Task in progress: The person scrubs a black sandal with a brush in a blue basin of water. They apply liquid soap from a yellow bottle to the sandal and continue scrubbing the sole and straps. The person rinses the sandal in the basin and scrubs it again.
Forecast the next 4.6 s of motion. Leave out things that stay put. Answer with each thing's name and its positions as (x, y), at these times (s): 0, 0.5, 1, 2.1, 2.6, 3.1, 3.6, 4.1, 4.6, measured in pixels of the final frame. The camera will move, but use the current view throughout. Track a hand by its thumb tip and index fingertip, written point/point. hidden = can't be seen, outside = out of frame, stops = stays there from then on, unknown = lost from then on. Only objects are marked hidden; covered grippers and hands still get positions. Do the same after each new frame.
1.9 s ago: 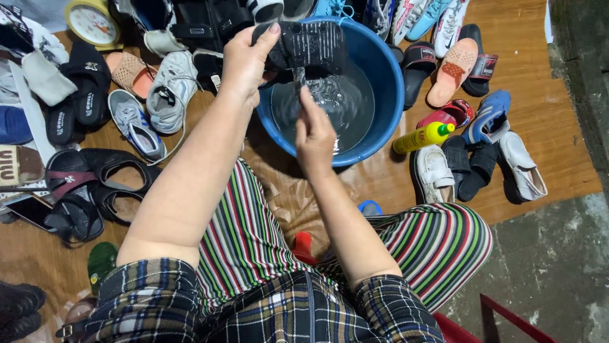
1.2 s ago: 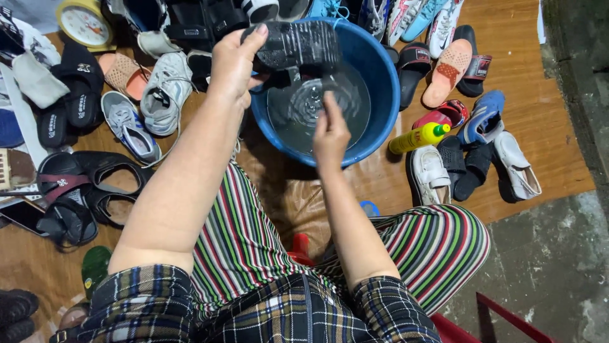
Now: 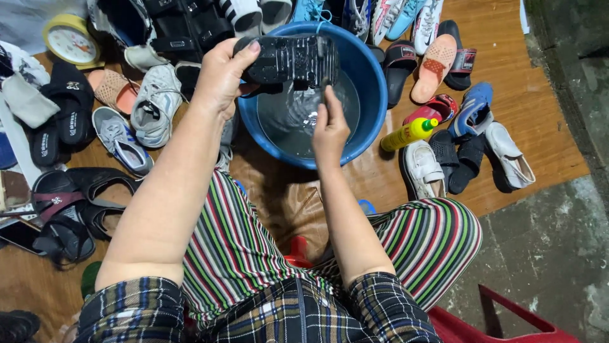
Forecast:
black sandal with maroon strap: (286, 62) (283, 58) (275, 46) (280, 51) (287, 56) (293, 63) (290, 63) (282, 56) (299, 79)
dark toothbrush: (324, 74) (299, 81) (297, 85) (284, 86) (321, 74) (351, 69) (341, 71) (303, 73) (336, 68)
left hand: (254, 48)/(259, 48) (250, 42)/(255, 43) (236, 38)/(246, 44) (238, 47)/(249, 50) (245, 51)/(254, 52) (247, 52)/(257, 54) (250, 55)/(259, 54) (246, 46)/(252, 50) (279, 65)/(278, 57)
right hand: (323, 108)/(328, 89) (298, 118)/(301, 94) (298, 123)/(298, 97) (294, 123)/(291, 102) (319, 108)/(324, 89) (344, 101)/(353, 83) (335, 102)/(343, 85) (305, 111)/(309, 85) (316, 99)/(313, 98)

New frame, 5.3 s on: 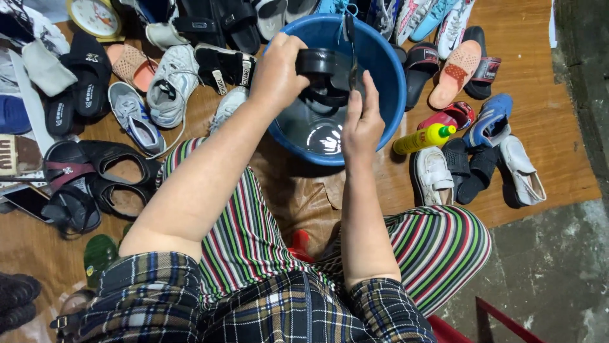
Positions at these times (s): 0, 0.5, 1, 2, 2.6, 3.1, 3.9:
black sandal with maroon strap: (322, 71) (311, 60) (304, 51) (311, 51) (320, 55) (321, 73) (299, 51)
dark toothbrush: (353, 57) (335, 64) (323, 64) (325, 66) (349, 55) (350, 48) (299, 73)
left hand: (300, 78)/(302, 53) (288, 68)/(292, 39) (288, 62)/(282, 34) (298, 59)/(291, 38) (323, 66)/(297, 54) (304, 85)/(329, 33) (280, 66)/(270, 28)
right hand: (356, 95)/(364, 76) (335, 106)/(340, 80) (326, 108)/(332, 83) (328, 109)/(334, 80) (329, 84)/(324, 81) (330, 90)/(330, 80) (306, 113)/(306, 83)

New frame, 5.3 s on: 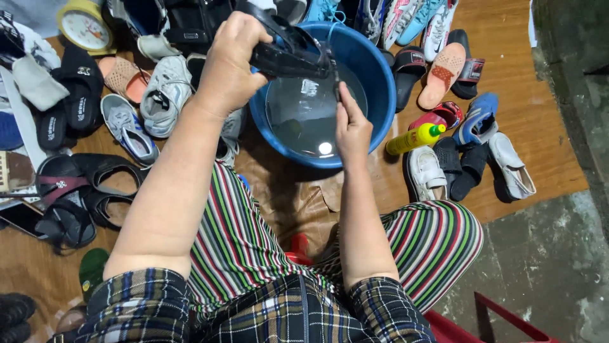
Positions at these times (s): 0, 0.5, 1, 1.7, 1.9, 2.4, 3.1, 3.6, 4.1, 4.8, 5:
black sandal with maroon strap: (287, 50) (295, 58) (291, 75) (311, 59) (305, 39) (296, 34) (305, 38) (305, 35) (312, 52) (301, 45) (301, 34)
dark toothbrush: (335, 76) (320, 93) (314, 96) (312, 79) (333, 71) (333, 71) (303, 75) (297, 84) (301, 91) (326, 74) (297, 86)
left hand: (266, 70)/(267, 41) (254, 80)/(272, 40) (262, 53)/(263, 70) (257, 41)/(259, 47) (257, 47)/(258, 26) (256, 35)/(262, 34) (275, 46)/(275, 38) (263, 42)/(266, 32) (248, 32)/(254, 29) (259, 42)/(259, 20) (242, 31)/(242, 8)
right hand: (340, 107)/(342, 87) (330, 112)/(325, 94) (324, 112)/(319, 95) (321, 114)/(316, 88) (339, 110)/(341, 83) (333, 115)/(337, 82) (309, 116)/(310, 86) (306, 118)/(304, 94) (306, 123)/(305, 95) (322, 109)/(330, 86) (299, 120)/(302, 96)

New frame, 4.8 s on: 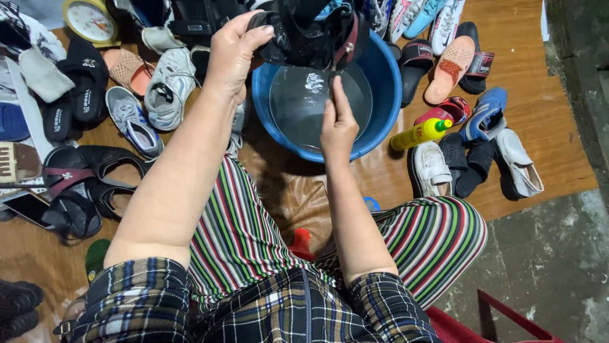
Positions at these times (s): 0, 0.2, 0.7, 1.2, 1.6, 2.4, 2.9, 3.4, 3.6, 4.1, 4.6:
black sandal with maroon strap: (309, 38) (309, 27) (289, 26) (289, 52) (287, 46) (287, 47) (280, 40) (282, 39) (284, 49) (275, 34) (271, 35)
dark toothbrush: (334, 69) (304, 80) (362, 65) (336, 85) (333, 87) (350, 80) (340, 87) (349, 78) (328, 91) (348, 84) (331, 90)
left hand: (267, 35)/(268, 12) (250, 23)/outside (215, 2)/(227, 3) (232, 11)/(241, 5) (224, 8)/(232, 1) (233, 8)/outside (220, 4)/outside (228, 4)/outside (230, 1)/outside (214, 0)/outside outside
right hand: (329, 104)/(337, 81) (306, 114)/(309, 90) (363, 102)/(366, 81) (344, 97)/(338, 82) (343, 109)/(338, 90) (361, 110)/(356, 87) (359, 108)/(349, 92) (365, 106)/(360, 91) (339, 111)/(331, 92) (361, 113)/(355, 92) (350, 116)/(342, 99)

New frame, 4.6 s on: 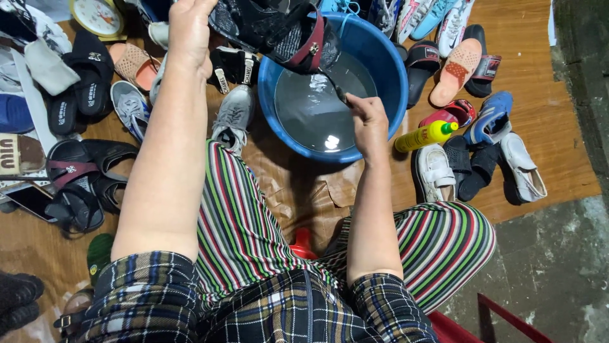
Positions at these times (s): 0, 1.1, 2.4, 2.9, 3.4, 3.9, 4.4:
black sandal with maroon strap: (276, 31) (287, 41) (326, 45) (318, 29) (328, 34) (312, 34) (317, 56)
dark toothbrush: (336, 88) (348, 81) (318, 87) (322, 87) (329, 83) (355, 79) (344, 74)
left hand: outside (236, 3)/outside (274, 57)/(276, 48) (282, 57)/(275, 28) (289, 59)/(287, 35) (261, 50)/(277, 16) (273, 64)/(287, 30)
right hand: (354, 114)/(346, 97) (360, 106)/(354, 90) (321, 110)/(321, 94) (323, 114)/(322, 99) (327, 109)/(330, 92) (364, 108)/(363, 95) (345, 106)/(348, 91)

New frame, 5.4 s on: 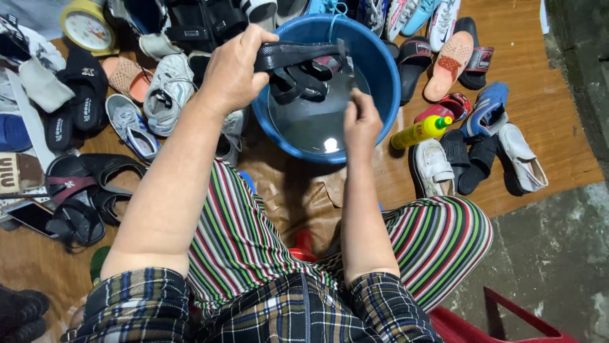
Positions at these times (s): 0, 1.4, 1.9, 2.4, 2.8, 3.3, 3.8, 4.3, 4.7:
black sandal with maroon strap: (300, 65) (296, 76) (307, 77) (307, 75) (299, 78) (285, 70) (288, 69) (299, 59) (309, 78)
dark toothbrush: (348, 74) (311, 86) (331, 86) (349, 76) (334, 87) (344, 71) (355, 72) (356, 83) (361, 79)
left hand: (257, 75)/(269, 38) (269, 67)/(279, 45) (284, 69)/(290, 53) (288, 73)/(284, 54) (278, 89)/(271, 59) (267, 85)/(259, 61) (264, 84)/(252, 56) (268, 88)/(254, 77) (296, 100)/(298, 115)
right hand: (351, 105)/(351, 93) (323, 116)/(322, 103) (342, 107)/(341, 98) (359, 98)/(356, 85) (347, 114)/(338, 94) (354, 102)/(351, 84) (366, 95)/(362, 82) (362, 100)/(357, 91) (363, 106)/(362, 92)

